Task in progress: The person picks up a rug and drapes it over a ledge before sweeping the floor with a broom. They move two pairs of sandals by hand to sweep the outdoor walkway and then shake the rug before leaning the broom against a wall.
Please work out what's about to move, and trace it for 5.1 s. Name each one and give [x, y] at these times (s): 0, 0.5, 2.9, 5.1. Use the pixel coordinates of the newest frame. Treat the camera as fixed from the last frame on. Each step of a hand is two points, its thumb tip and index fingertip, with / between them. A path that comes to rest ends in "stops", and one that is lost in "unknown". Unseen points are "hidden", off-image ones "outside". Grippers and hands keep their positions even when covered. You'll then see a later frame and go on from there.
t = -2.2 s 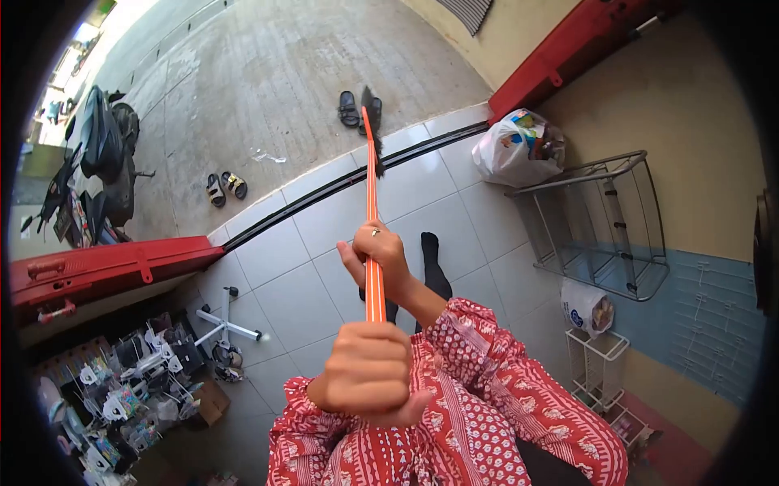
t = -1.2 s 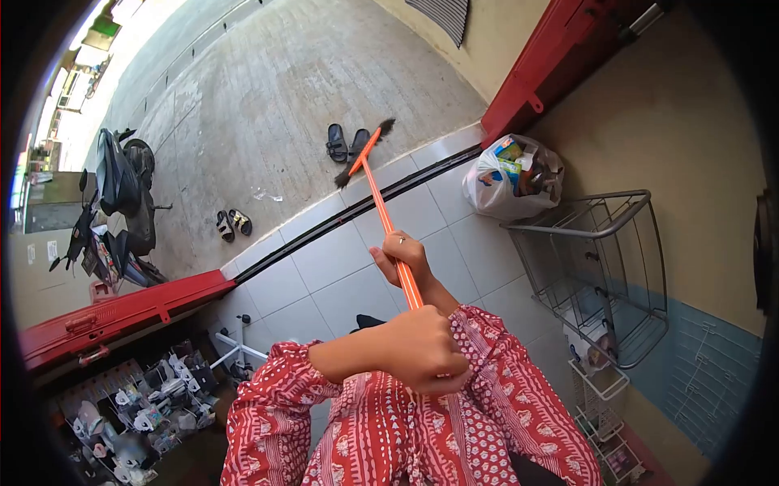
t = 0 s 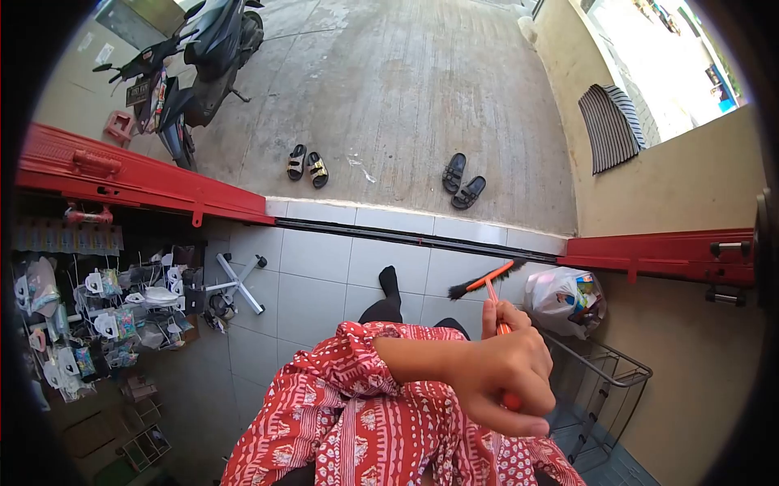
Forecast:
left hand: [528, 429]/[503, 400] [454, 255]/[460, 243] unknown
right hand: [491, 300]/[494, 324] [522, 280]/[520, 298] unknown

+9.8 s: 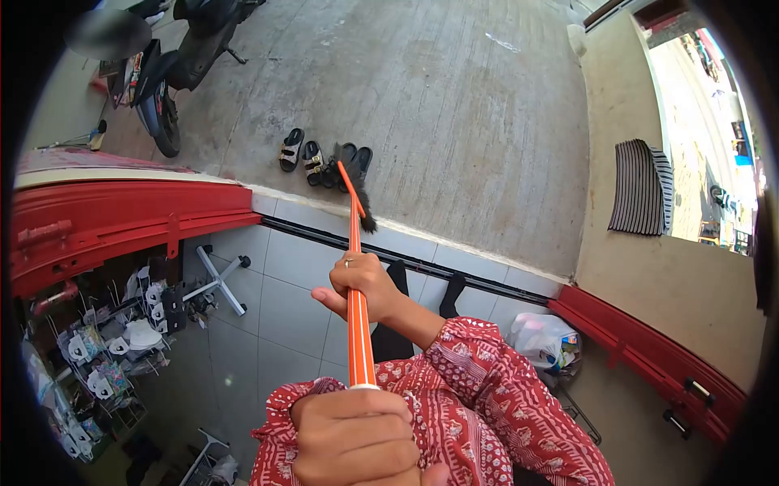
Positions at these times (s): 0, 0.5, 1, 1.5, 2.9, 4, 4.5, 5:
orange broom with black bristles: [354, 233] [412, 191] [360, 274] [255, 337] [582, 418] [637, 377] [642, 372] [641, 380]
left hand: [450, 455]/[404, 468] [408, 316]/[390, 337] [422, 390]/[395, 404] outside outside [598, 461]/[598, 453] [619, 447]/[620, 440] [628, 446]/[629, 440]
right hand: [320, 295]/[361, 296] [388, 237]/[413, 239] [366, 304]/[394, 300] [257, 381]/[295, 379] [556, 400]/[549, 411] [611, 375]/[605, 383] [615, 366]/[609, 375] [617, 369]/[611, 377]

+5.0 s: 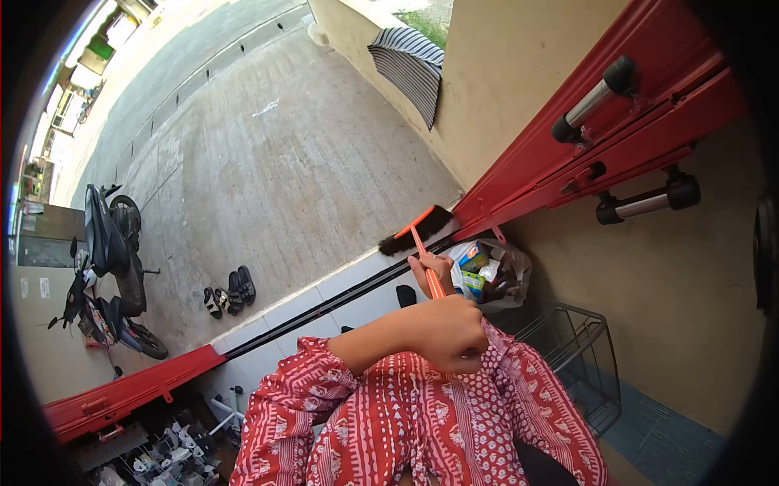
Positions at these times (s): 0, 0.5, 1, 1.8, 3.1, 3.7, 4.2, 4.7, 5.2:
orange broom with black bristles: [420, 245] [402, 267] [385, 230] [353, 260] outside outside outside outside outside
left hand: [472, 363]/[457, 353] [412, 427]/[407, 410] [450, 385]/[441, 372] [427, 446]/[412, 437] outside outside outside outside outside
right hand: [410, 261]/[422, 274] [386, 284]/[404, 299] [391, 259]/[406, 269] [361, 281]/[384, 287] outside outside outside outside outside

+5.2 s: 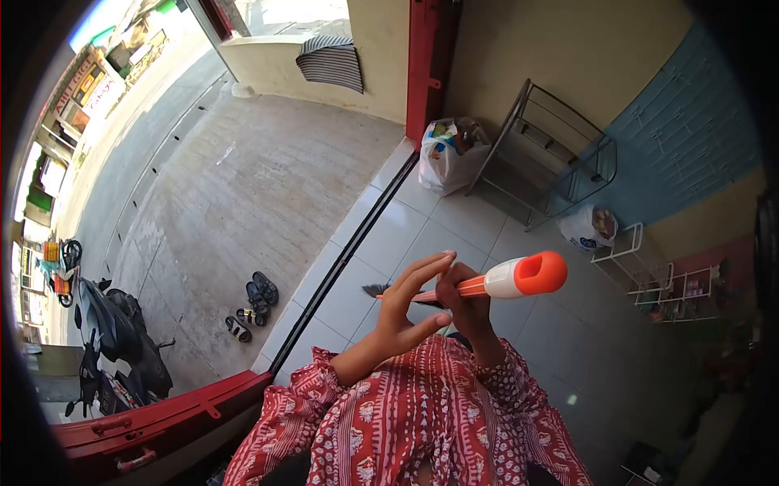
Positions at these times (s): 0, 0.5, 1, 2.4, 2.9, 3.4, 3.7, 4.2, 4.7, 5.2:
orange broom with black bristles: [432, 295] [373, 74] [350, 7] outside [369, 32] [371, 31] [376, 38] stops
left hand: [449, 316]/[445, 261] [390, 144]/[377, 121] [331, 122]/[323, 119] [339, 33]/[337, 30] [316, 141]/[299, 130] [315, 164]/[293, 162] [311, 163]/[291, 158] [319, 169]/[315, 170] [332, 135]/[337, 146] [378, 169]/[377, 170]
right hand: [434, 286]/[444, 292] [389, 77]/[397, 93] [356, 0]/[362, 11] outside [370, 35]/[371, 37] [372, 38]/[373, 35] [375, 51]/[384, 46] [371, 78]/[376, 79] [404, 146]/[406, 147] [465, 218]/[465, 222]

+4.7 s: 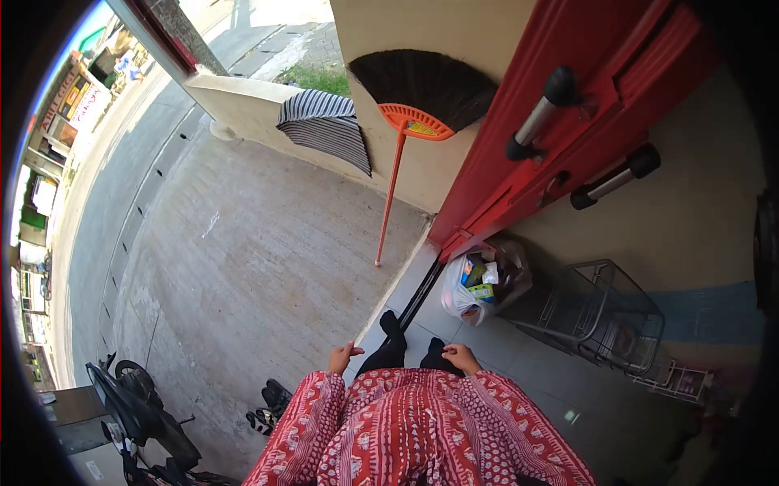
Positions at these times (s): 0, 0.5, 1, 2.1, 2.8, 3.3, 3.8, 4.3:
black and white striped rug: [326, 125] [326, 125] [326, 125] [326, 125] [329, 122] [319, 110] [322, 124] [322, 124]
left hand: [351, 341]/[360, 352] [412, 385]/[410, 379] [363, 402]/[362, 398] [323, 377]/[333, 377] [287, 313]/[294, 318] [286, 312]/[293, 315] [304, 315]/[308, 314] [354, 385]/[357, 382]
right hand: [442, 354]/[443, 348] [494, 428]/[493, 424] [466, 397]/[465, 392] [335, 196]/[337, 197] [346, 107]/[346, 114] [313, 50]/[318, 50] [319, 199]/[320, 202] [404, 271]/[405, 270]

